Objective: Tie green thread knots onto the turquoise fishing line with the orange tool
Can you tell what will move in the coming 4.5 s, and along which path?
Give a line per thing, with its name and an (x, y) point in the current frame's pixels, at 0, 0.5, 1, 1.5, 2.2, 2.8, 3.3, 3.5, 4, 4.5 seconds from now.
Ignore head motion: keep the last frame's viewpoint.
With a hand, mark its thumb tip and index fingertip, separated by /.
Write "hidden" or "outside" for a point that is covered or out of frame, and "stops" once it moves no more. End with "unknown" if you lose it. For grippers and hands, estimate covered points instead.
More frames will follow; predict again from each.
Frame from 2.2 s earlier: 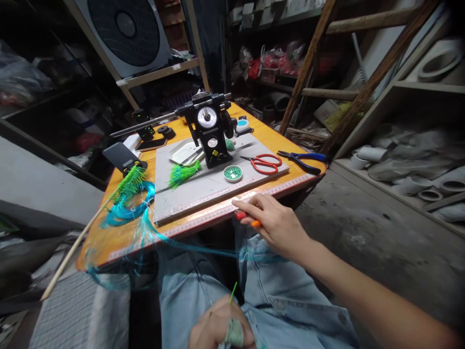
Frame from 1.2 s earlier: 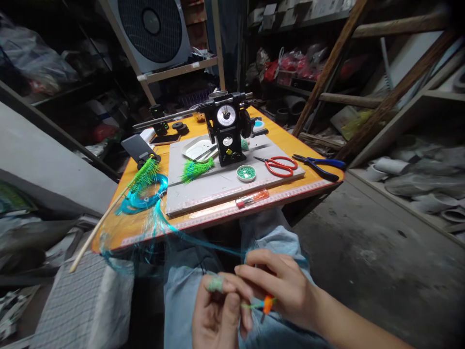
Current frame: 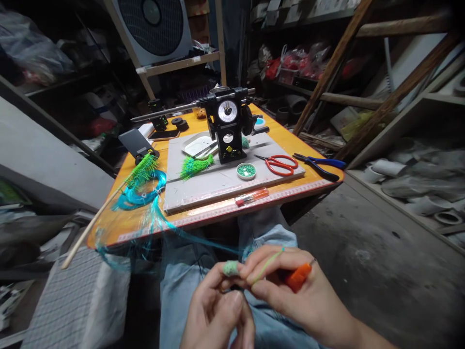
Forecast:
orange needle tool: (297, 278) (281, 282) (278, 287) (286, 275) (286, 277) (277, 283) (272, 280) (282, 262) (287, 293) (296, 287)
short green thread: (266, 265) (258, 251) (258, 250) (268, 251) (265, 262) (262, 256) (263, 260) (264, 262) (264, 264) hidden
left hand: (247, 290)/(252, 275) (253, 271)/(244, 282) (262, 277)/(256, 283) (252, 270)/(243, 280) (248, 269)/(240, 269) (256, 269)/(247, 277) (241, 263)/(236, 280) (230, 262)/(226, 277) (215, 264)/(208, 278) (214, 270)/(208, 285)
right hand: (251, 289)/(249, 289) (255, 254)/(252, 263) (257, 256)/(253, 259) (260, 255)/(257, 257) (253, 274)/(253, 274) (255, 259)/(253, 265) (244, 262)/(243, 265) (253, 247)/(247, 243) (277, 279)/(270, 280) (280, 285)/(277, 291)

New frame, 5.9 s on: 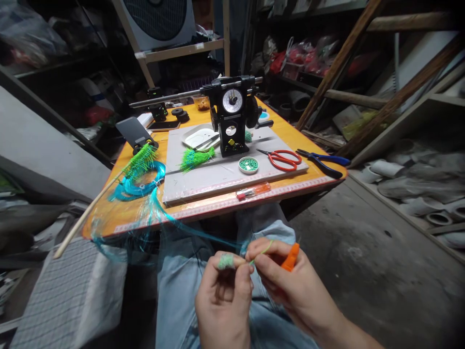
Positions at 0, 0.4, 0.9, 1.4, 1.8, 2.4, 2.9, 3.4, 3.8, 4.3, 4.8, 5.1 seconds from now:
orange needle tool: (288, 265) (281, 271) (281, 268) (280, 266) (281, 265) (283, 264) (282, 263) (281, 266) (276, 271) (283, 265) (284, 265) (291, 278)
short green thread: (262, 253) (266, 237) (264, 244) (263, 245) (264, 245) (264, 242) (263, 243) (264, 243) (261, 243) (266, 242) (259, 252) (265, 259)
left hand: (251, 262)/(244, 269) (254, 259)/(246, 270) (250, 260)/(245, 271) (253, 262)/(244, 273) (256, 264)/(244, 276) (255, 272)/(245, 278) (256, 270)/(243, 277) (254, 266)/(243, 274) (253, 265)/(243, 273) (247, 267)/(246, 275) (250, 273)/(249, 262) (250, 285)/(249, 294)
right hand: (255, 256)/(253, 262) (254, 253)/(253, 251) (252, 256)/(251, 247) (252, 259)/(250, 250) (250, 257)/(249, 252) (249, 259)/(252, 252) (249, 259)/(252, 252) (250, 259)/(253, 252) (251, 259)/(250, 249) (251, 259)/(254, 250) (254, 261)/(254, 266) (258, 276)/(258, 280)

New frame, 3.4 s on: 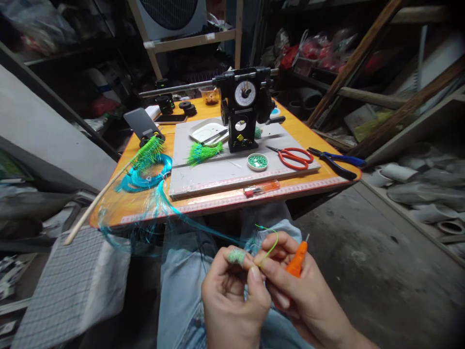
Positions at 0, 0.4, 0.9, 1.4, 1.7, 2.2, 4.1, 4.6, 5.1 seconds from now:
orange needle tool: (294, 267) (289, 271) (296, 266) (298, 265) (305, 279) (372, 346) (299, 292) (262, 305) (292, 261)
short green thread: (276, 241) (273, 241) (277, 241) (270, 250) (275, 258) (322, 298) (273, 266) (264, 269) (248, 265)
left hand: (264, 264)/(253, 271) (262, 263)/(253, 270) (256, 265)/(256, 273) (259, 271)/(259, 260) (257, 283)/(257, 293) (289, 327)/(294, 319) unknown
right hand: (262, 257)/(264, 250) (262, 258)/(261, 247) (262, 258)/(265, 248) (266, 260)/(264, 264) (269, 275)/(268, 278) (318, 332)/(316, 336) (260, 288)/(258, 292) (246, 293)/(236, 295) (254, 252)/(253, 258)

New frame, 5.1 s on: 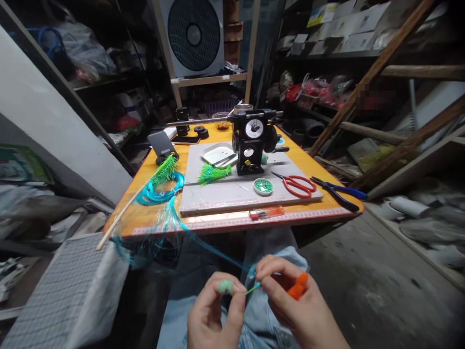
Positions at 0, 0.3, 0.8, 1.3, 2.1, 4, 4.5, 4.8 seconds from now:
orange needle tool: (297, 288) (301, 302) (317, 288) (322, 282) (298, 281) (288, 299) (290, 302) (289, 304)
short green thread: (254, 288) (255, 288) (270, 284) (270, 280) (264, 275) (269, 275) (275, 271) (275, 268)
left hand: (241, 288)/(243, 297) (247, 294)/(252, 295) (241, 294)/(251, 303) (239, 294)/(249, 304) (241, 294)/(241, 291) (241, 297)/(242, 303) unknown
right hand: (261, 275)/(259, 282) (260, 288)/(257, 295) (285, 266)/(287, 279) (289, 258)/(292, 271) (264, 268)/(257, 271) (250, 287)/(248, 296) (249, 290)/(247, 297) (249, 294)/(243, 297)

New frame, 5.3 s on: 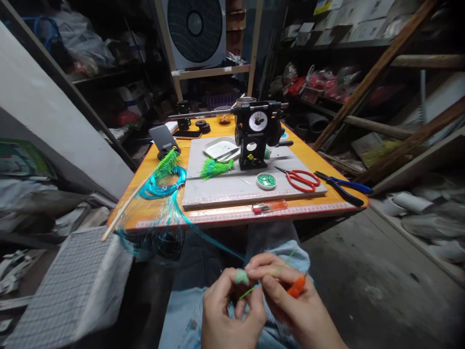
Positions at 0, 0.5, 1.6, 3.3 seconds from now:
orange needle tool: (296, 288) (294, 281) (273, 171) (308, 252)
short green thread: (251, 289) (273, 263) hidden (263, 277)
right hand: (263, 277)/(250, 279) (263, 269)/(252, 281) (264, 176)/(265, 176) (269, 268)/(264, 270)

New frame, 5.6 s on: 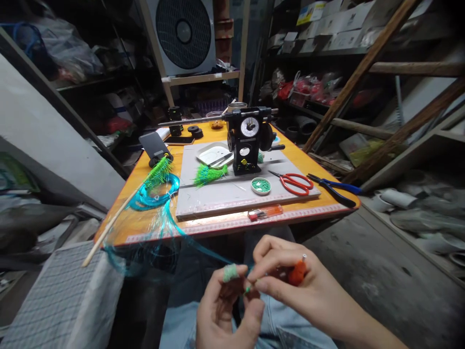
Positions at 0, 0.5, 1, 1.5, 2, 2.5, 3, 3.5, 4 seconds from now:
orange needle tool: (297, 273) (302, 285) (292, 287) (289, 281) (279, 289) (293, 296) (305, 318) (293, 300) (289, 290)
short green thread: (248, 289) (250, 289) (238, 286) (240, 288) (238, 286) (239, 286) (254, 278) (252, 272) (254, 260)
left hand: (257, 287)/(247, 278) (243, 284)/(240, 278) (241, 281)/(228, 260) (250, 285)/(233, 262) (240, 286)/(225, 260) (237, 287)/(217, 270) (251, 281)/(251, 279) (247, 282)/(254, 282) (245, 285)/(252, 288)
right hand: (253, 282)/(251, 290) (264, 284)/(259, 274) (252, 300)/(259, 284) (250, 286)/(259, 278) (245, 283)/(241, 288) (259, 285)/(252, 279) (281, 281)/(254, 273) (264, 285)/(250, 286) (257, 279)/(259, 289)

